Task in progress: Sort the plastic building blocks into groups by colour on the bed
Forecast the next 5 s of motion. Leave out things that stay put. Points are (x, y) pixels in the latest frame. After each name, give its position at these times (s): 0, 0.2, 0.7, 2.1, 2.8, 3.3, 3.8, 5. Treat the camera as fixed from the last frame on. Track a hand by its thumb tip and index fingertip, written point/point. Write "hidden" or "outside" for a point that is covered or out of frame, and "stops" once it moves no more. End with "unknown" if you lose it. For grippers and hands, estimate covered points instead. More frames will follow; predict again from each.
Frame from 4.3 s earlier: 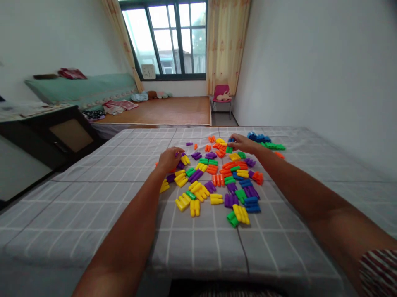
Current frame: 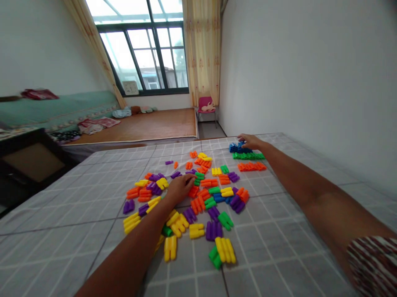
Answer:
blue block: (218, 198) (218, 198) (218, 198) (221, 196) (229, 178) (238, 158) (256, 147) (256, 153)
right hand: (243, 148)/(236, 139) (242, 148)/(235, 141) (227, 198)/(223, 194) (223, 198)/(215, 198) (231, 185)/(224, 175) (242, 164)/(237, 155) (256, 151)/(251, 143) (224, 187)/(221, 186)

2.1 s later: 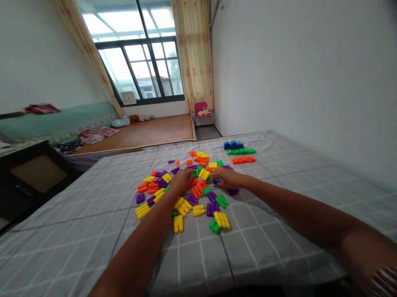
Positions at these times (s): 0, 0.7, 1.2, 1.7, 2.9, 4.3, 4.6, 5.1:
blue block: (216, 181) (222, 166) (230, 152) (247, 143) (243, 146) hidden hidden hidden
blue block: (225, 182) (225, 182) (225, 182) (225, 182) (223, 181) (246, 145) hidden hidden
right hand: (219, 185)/(212, 185) (225, 173)/(219, 167) (233, 156)/(229, 150) (247, 147)/(243, 140) (220, 176)/(217, 176) (244, 143)/(241, 140) (238, 155)/(237, 155) (220, 174)/(219, 172)

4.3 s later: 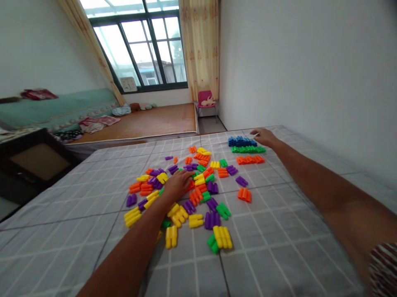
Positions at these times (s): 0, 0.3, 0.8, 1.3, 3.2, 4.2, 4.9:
green block: (223, 163) (223, 163) (222, 163) (220, 162) (258, 148) (260, 151) (260, 151)
left hand: (190, 179)/(195, 174) (191, 179)/(196, 174) (188, 178)/(191, 174) (186, 178)/(190, 174) (227, 151)/(230, 148) (230, 152)/(233, 148) (238, 166)/(240, 160)
right hand: (252, 140)/(248, 136) (244, 154)/(243, 154) (223, 176)/(221, 174) (222, 167)/(217, 162) (261, 147)/(260, 148) (263, 146)/(261, 147) (256, 160)/(259, 161)

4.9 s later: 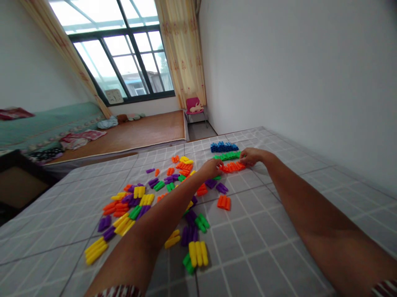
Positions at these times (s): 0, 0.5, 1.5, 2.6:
row of orange blocks: (233, 167) (229, 169) (241, 170) (241, 170)
left hand: (221, 172)/(223, 167) (223, 175)/(224, 166) (157, 173)/(161, 171) (116, 200)/(124, 193)
right hand: (238, 164)/(242, 165) (239, 171)/(232, 165) (195, 189)/(192, 189) (144, 204)/(137, 205)

